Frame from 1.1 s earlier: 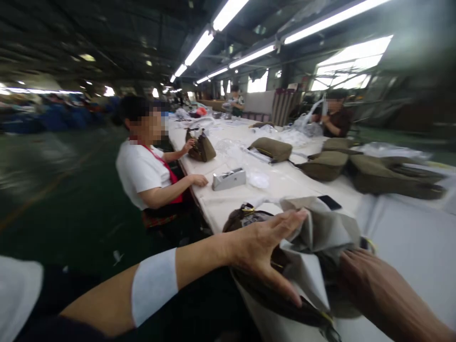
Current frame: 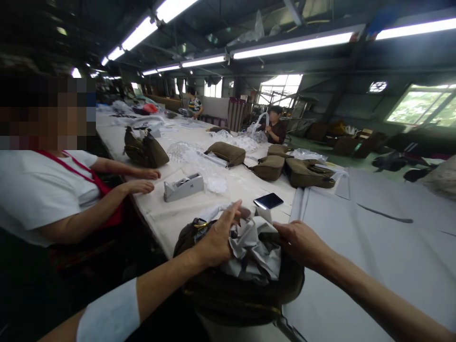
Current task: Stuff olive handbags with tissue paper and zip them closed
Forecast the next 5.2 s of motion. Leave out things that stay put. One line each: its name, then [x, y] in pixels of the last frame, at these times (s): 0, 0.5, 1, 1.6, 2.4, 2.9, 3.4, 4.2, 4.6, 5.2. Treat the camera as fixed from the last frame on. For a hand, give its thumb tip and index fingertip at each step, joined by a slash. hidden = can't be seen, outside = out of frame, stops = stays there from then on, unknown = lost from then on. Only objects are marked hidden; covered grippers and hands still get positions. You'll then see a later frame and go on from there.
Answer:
olive handbag: [239, 287] [241, 298] [237, 294] [243, 301] [236, 298] [239, 295] [228, 279] [232, 282] [235, 289] [230, 295]
crumpled tissue paper: [251, 249] [257, 269] [259, 268] [266, 262] [253, 258] [252, 248] [252, 242] [247, 248] [243, 264] [241, 269]
left hand: [250, 249]/[246, 204] [243, 273]/[248, 256] [249, 280]/[268, 254] [263, 256]/[265, 250] [240, 243]/[241, 245] [233, 259]/[241, 258] [227, 259]/[233, 260] [228, 266]/[233, 265] [220, 259]/[228, 262] [216, 262]/[224, 260]
right hand: [279, 238]/[270, 237] [282, 258]/[274, 247] [279, 238]/[278, 240] [292, 263]/[294, 268] [274, 297]/[275, 289] [271, 274]/[264, 264] [275, 261]/[265, 249] [264, 270]/[250, 257] [256, 267]/[271, 272] [247, 290]/[266, 275]

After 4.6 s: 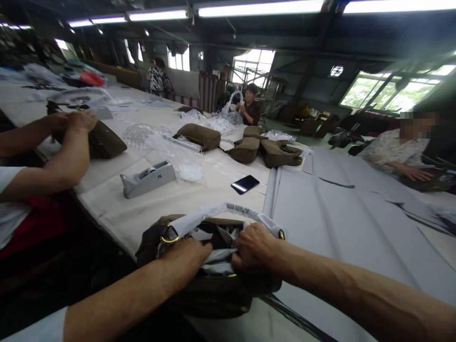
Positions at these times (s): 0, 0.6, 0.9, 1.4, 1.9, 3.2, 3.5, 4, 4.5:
olive handbag: [212, 283] [208, 291] [212, 285] [213, 274] [214, 272] [219, 265] [222, 262] [216, 265] [218, 253]
crumpled tissue paper: [219, 256] [217, 263] [220, 258] [216, 249] [217, 234] [195, 239] [236, 236] [205, 240] [223, 228]
left hand: [194, 256]/[205, 256] [189, 261]/[200, 255] [189, 285]/[189, 273] [172, 246]/[171, 251] [162, 264]/[165, 270] [171, 245]/[172, 224] [174, 247]/[176, 227] [171, 244]/[172, 228] unknown
right hand: [234, 255]/[249, 256] [225, 282]/[244, 261] [247, 301]/[247, 260] [264, 270]/[263, 268] [175, 257]/[166, 246] [211, 237]/[204, 233] [197, 241]/[189, 238] [225, 240]/[229, 238] [266, 236]/[268, 238]

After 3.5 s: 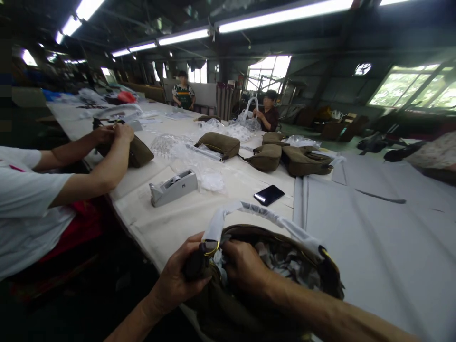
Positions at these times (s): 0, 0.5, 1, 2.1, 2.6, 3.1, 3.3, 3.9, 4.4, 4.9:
olive handbag: [260, 299] [252, 300] [259, 291] [261, 298] [260, 290] [259, 281] [259, 277] [259, 279] [266, 284] [261, 280]
crumpled tissue paper: [274, 266] [237, 266] [261, 256] [277, 269] [263, 258] [254, 254] [262, 255] [255, 255] stops
right hand: [227, 265]/[218, 260] [258, 267]/[262, 265] [317, 273]/[319, 276] [305, 283]/[290, 260] [311, 286]/[298, 269] [309, 297]/[295, 264] [310, 295]/[315, 278] [354, 252]/[336, 246] [359, 274]/[343, 270] [353, 272]/[347, 267]

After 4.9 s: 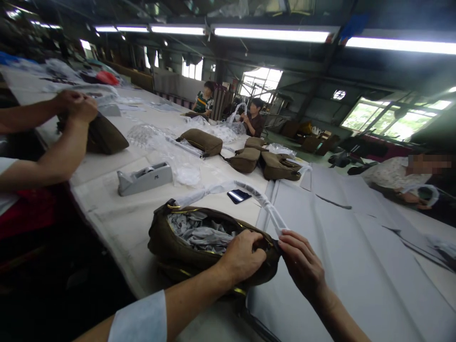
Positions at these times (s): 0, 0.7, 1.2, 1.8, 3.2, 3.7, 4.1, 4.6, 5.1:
olive handbag: [210, 258] [213, 266] [219, 270] [215, 264] [223, 271] [217, 286] [216, 285] [220, 265] [215, 278]
left hand: [259, 254]/[267, 255] [267, 265]/[270, 263] [275, 266]/[265, 267] [245, 249]/[240, 257] [221, 265]/[223, 258] [225, 281]/[228, 268] [232, 269]/[230, 270] [230, 264]/[227, 269] [237, 270]/[236, 271]
right hand: [285, 250]/[278, 245] [282, 263]/[278, 259] [288, 270]/[282, 263] [289, 274]/[271, 267] [256, 267]/[258, 270] [252, 270]/[248, 265] [253, 268]/[255, 270] [252, 267]/[253, 262] [260, 275]/[262, 265]

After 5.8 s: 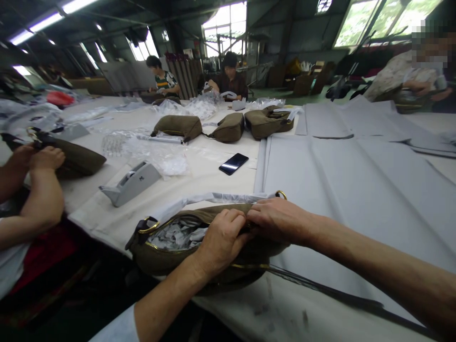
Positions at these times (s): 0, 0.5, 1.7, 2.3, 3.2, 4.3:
olive handbag: [208, 249] [213, 245] [213, 237] [208, 242] [203, 207] [204, 208]
left hand: [249, 230]/[249, 228] [231, 223]/[229, 231] [152, 218]/[153, 221] [144, 226]/[139, 201] [184, 180]/[180, 167] [153, 159]/[169, 172]
right hand: [251, 227]/[254, 224] [253, 227]/[255, 221] [164, 231]/[173, 216] [256, 262]/[272, 206] [197, 207]/[199, 181] unknown

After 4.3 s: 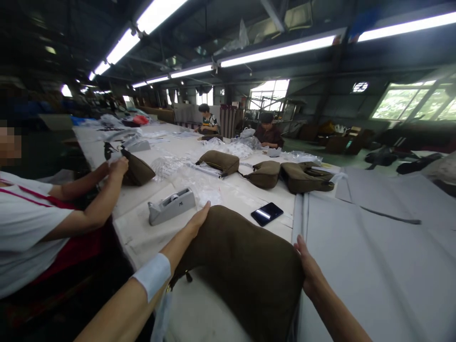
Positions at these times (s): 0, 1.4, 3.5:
olive handbag: [241, 266] [223, 271] hidden
left hand: [208, 197]/[213, 210] [181, 247]/[183, 246] unknown

